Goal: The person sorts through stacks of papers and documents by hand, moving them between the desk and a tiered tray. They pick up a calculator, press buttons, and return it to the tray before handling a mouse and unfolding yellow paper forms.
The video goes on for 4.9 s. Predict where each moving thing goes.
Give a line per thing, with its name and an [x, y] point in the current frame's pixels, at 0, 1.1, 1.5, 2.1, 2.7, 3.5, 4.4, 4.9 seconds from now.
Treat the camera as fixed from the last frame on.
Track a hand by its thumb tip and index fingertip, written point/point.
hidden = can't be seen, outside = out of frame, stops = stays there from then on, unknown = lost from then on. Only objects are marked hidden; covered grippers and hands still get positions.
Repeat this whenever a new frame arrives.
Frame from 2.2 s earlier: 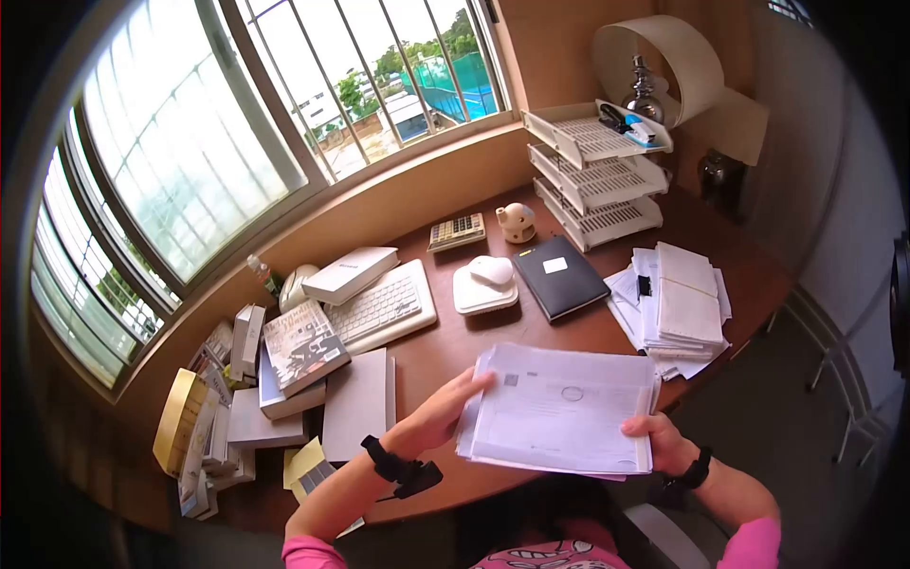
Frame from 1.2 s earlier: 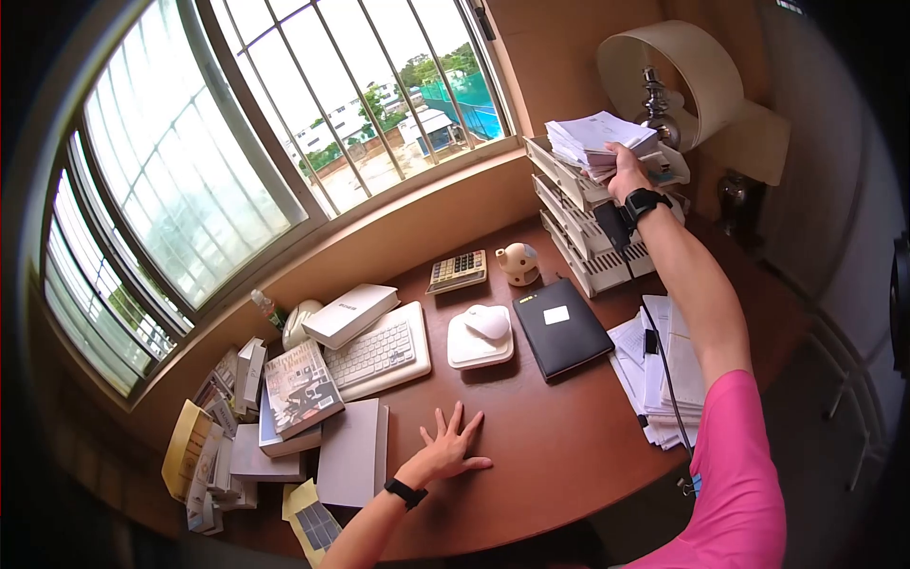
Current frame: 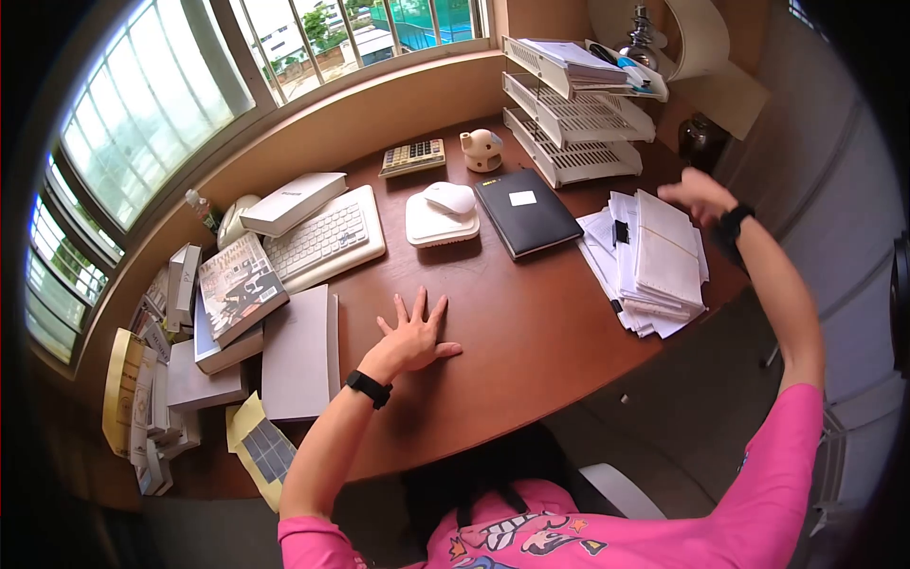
rubber-banded bundle of stamped invoices: [667, 253] [695, 253] [480, 416] [439, 384] [439, 386] [402, 392] stops
sheaf of printed documents with teal clip: hidden hidden [632, 279] [649, 238] [652, 244] [670, 243] [396, 378] [427, 402]
left hand: [463, 351]/[442, 298] [504, 382]/[504, 364] [387, 411]/[447, 404] [423, 426]/[414, 400] [423, 430]/[411, 398] [468, 432]/[455, 389] [368, 424]/[374, 395] [422, 415]/[420, 393]
right hand: [660, 192]/[685, 196] [709, 252]/[713, 229] [534, 402]/[523, 403] [643, 256]/[671, 231] [675, 272]/[673, 243] [686, 298]/[695, 256] [548, 338]/[552, 332] [493, 359]/[493, 341]

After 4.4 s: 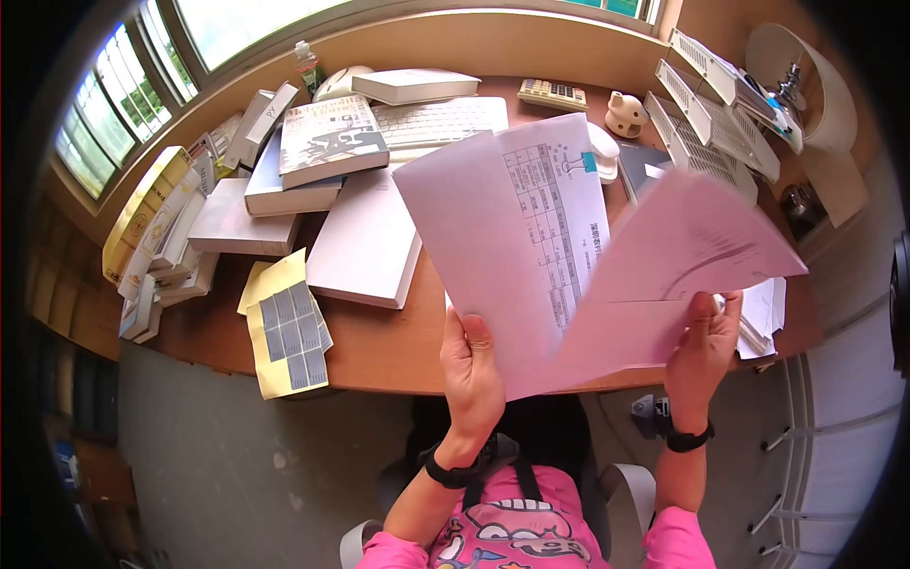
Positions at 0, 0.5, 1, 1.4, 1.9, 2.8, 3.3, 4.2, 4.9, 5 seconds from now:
rubber-banded bundle of stamped invoices: [516, 296] [516, 296] [516, 296] [516, 296] [516, 296] [543, 163] [555, 196] [594, 322] [592, 333] [592, 335]
sheaf of printed documents with teal clip: [569, 256] [560, 312] [617, 291] [616, 255] [533, 285] [552, 260] [598, 279] [642, 279] [633, 275] [630, 276]
paper stack with large black binder clip: [761, 306] [761, 306] [761, 306] [761, 306] [761, 306] [761, 306] [761, 306] [758, 268] [744, 285] [743, 287]
left hand: [469, 316]/[486, 286] [524, 333]/[520, 310] [584, 359]/[567, 308] [478, 342]/[455, 292] [468, 346]/[434, 308] [531, 311]/[501, 272] [553, 319]/[547, 294] [606, 255]/[606, 262] [603, 273]/[609, 274] [604, 280]/[611, 272]
right hand: [702, 292]/[700, 290] [621, 300]/[622, 283] [608, 325]/[604, 281] [658, 265]/[652, 243] [561, 271]/[542, 234] [598, 298]/[601, 260] [596, 316]/[604, 286] [736, 281]/[748, 273] [733, 342]/[744, 318] [733, 339]/[750, 310]

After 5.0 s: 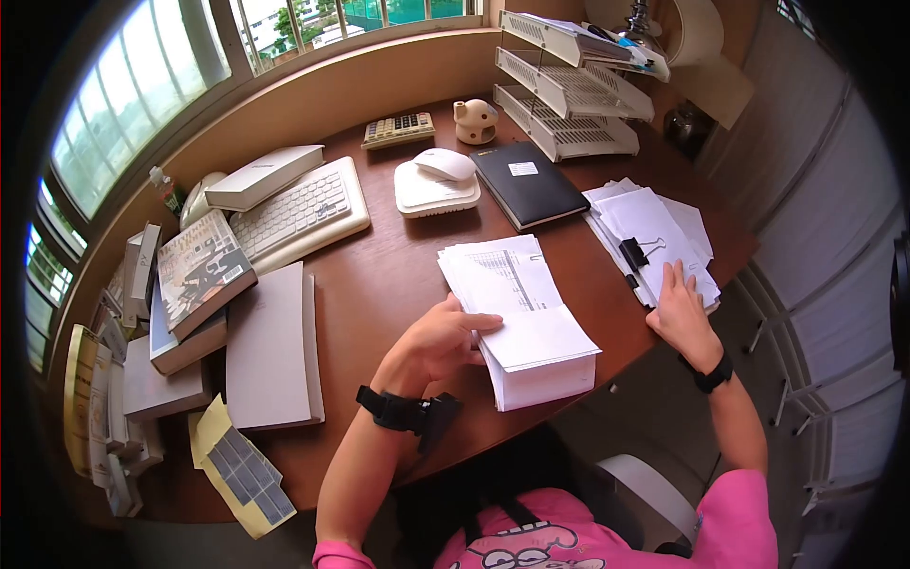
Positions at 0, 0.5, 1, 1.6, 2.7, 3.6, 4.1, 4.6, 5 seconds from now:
rubber-banded bundle of stamped invoices: [512, 371] [515, 378] [516, 378] [517, 382] [513, 401] [518, 167] [512, 243] [546, 333] [512, 410]
sheaf of printed documents with teal clip: [519, 310] [517, 317] [515, 318] [512, 322] [543, 403] [507, 348] [519, 353] [537, 423] [562, 538]
paper stack with large black binder clip: [654, 245] [664, 242] [670, 246] [652, 231] [509, 318] [511, 267] [508, 296] [539, 460] hidden
left hand: [499, 316]/[506, 301] [501, 327]/[502, 301] [502, 332]/[498, 296] [498, 333]/[490, 295] [495, 296]/[510, 302] [493, 294]/[459, 241] [510, 334]/[442, 215] [393, 358]/[417, 223] [451, 385]/[463, 365]
right hand: [664, 299]/[671, 264] [702, 297]/[688, 263] [697, 320]/[696, 266] [673, 268]/[673, 227] [493, 322]/[497, 298] [530, 315]/[545, 253] [539, 352]/[538, 264] [600, 333]/[602, 304] [559, 412]/[547, 409]

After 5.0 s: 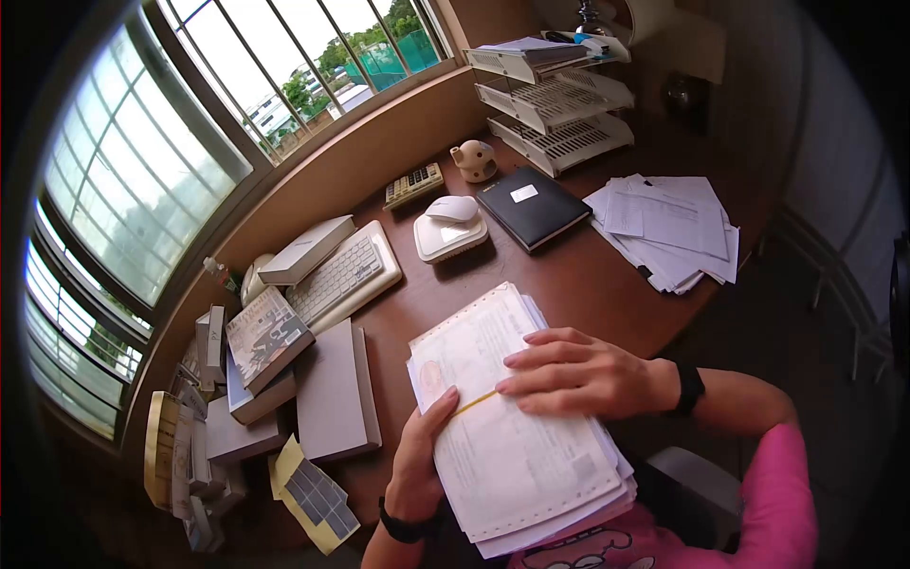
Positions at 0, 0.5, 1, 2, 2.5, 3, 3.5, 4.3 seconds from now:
rubber-banded bundle of stamped invoices: [512, 413] [447, 414] [441, 417] [359, 449] [530, 394] [543, 384] [496, 408] [496, 408]
sheaf of printed documents with teal clip: [569, 529] [527, 478] [530, 478] [523, 459] [555, 440] [493, 408] [513, 387] [521, 286]
paper stack with large black binder clip: hidden hidden hidden [467, 371] [493, 397] [454, 308] [373, 338] [378, 343]
paper-clipped printed table sheets: [668, 218] [639, 222] [653, 210] [638, 236] [626, 254] stops
left hand: [456, 396]/[477, 381] [438, 419]/[412, 397] [435, 422]/[418, 409] [470, 434]/[464, 391] [486, 465]/[485, 388] [413, 383]/[404, 350] [326, 346]/[331, 345] [345, 364]/[342, 361]
right hand: [545, 409]/[529, 406] [644, 233]/[621, 192] [670, 217]/[667, 206] [561, 273]/[499, 304] [555, 348]/[542, 361] [556, 370]/[542, 359] [589, 361]/[572, 296] [612, 300]/[595, 287]

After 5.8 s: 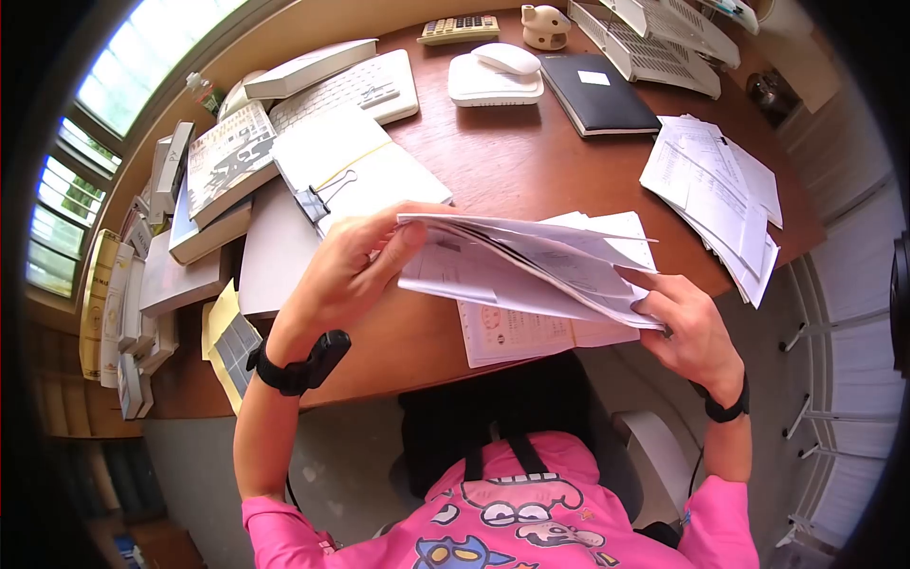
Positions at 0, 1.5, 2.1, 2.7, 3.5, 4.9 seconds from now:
sheaf of printed documents with teal clip: [526, 266] [524, 299] [507, 288] [520, 289] stops
paper-clipped printed table sheets: [711, 192] [711, 192] [711, 192] [711, 192] [711, 190] [717, 79]
left hand: [427, 234]/[448, 220] [431, 341]/[477, 319] [400, 234]/[421, 237] [473, 283]/[476, 264] [445, 274]/[446, 261] [442, 274]/[446, 261]
right hand: [648, 327]/[642, 309] [605, 320]/[598, 265] [600, 327]/[584, 279] [596, 331]/[590, 273] [728, 201]/[725, 197] [803, 108]/[800, 87]

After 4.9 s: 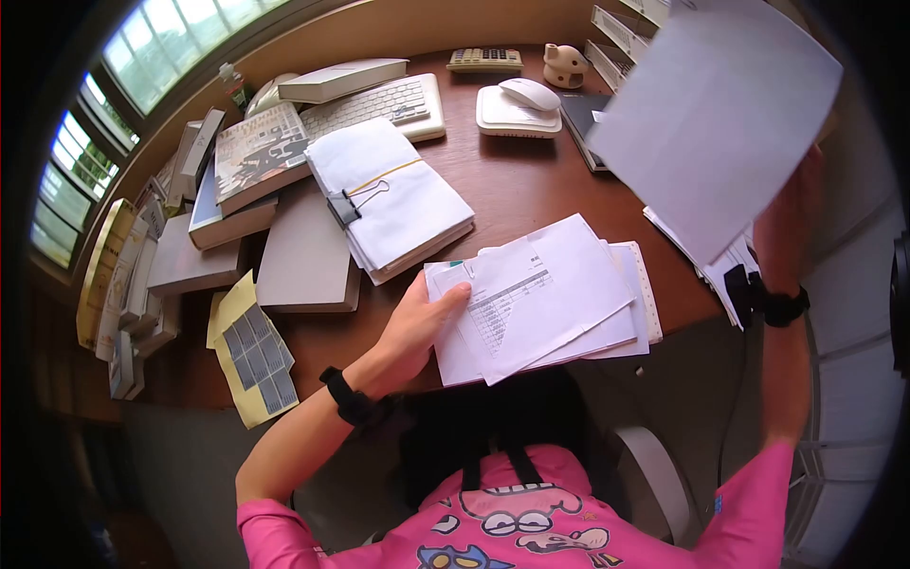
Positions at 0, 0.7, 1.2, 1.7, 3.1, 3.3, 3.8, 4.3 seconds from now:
sheaf of printed documents with teal clip: [529, 302] [511, 367] [526, 285] [524, 237] hidden hidden hidden hidden
paper-clipped printed table sheets: [715, 125] [522, 295] [534, 299] [522, 270] [545, 319] [546, 317] hidden hidden
printed form with perforated edge: hidden [706, 242] [706, 242] [706, 242] [694, 236] [694, 206] [573, 324] [569, 323]
left hand: [466, 283]/[467, 273] [444, 265]/[479, 270] [477, 306]/[467, 267] [463, 304]/[457, 273] [504, 314]/[504, 302] [502, 316]/[502, 303] [488, 268]/[517, 286] [507, 320]/[507, 294]
right hand: [787, 148]/[787, 129] [566, 349]/[546, 333] [593, 292]/[607, 238] [594, 275]/[585, 244] [680, 264]/[677, 220] [698, 241]/[689, 215] [552, 375]/[547, 333] [722, 232]/[740, 230]

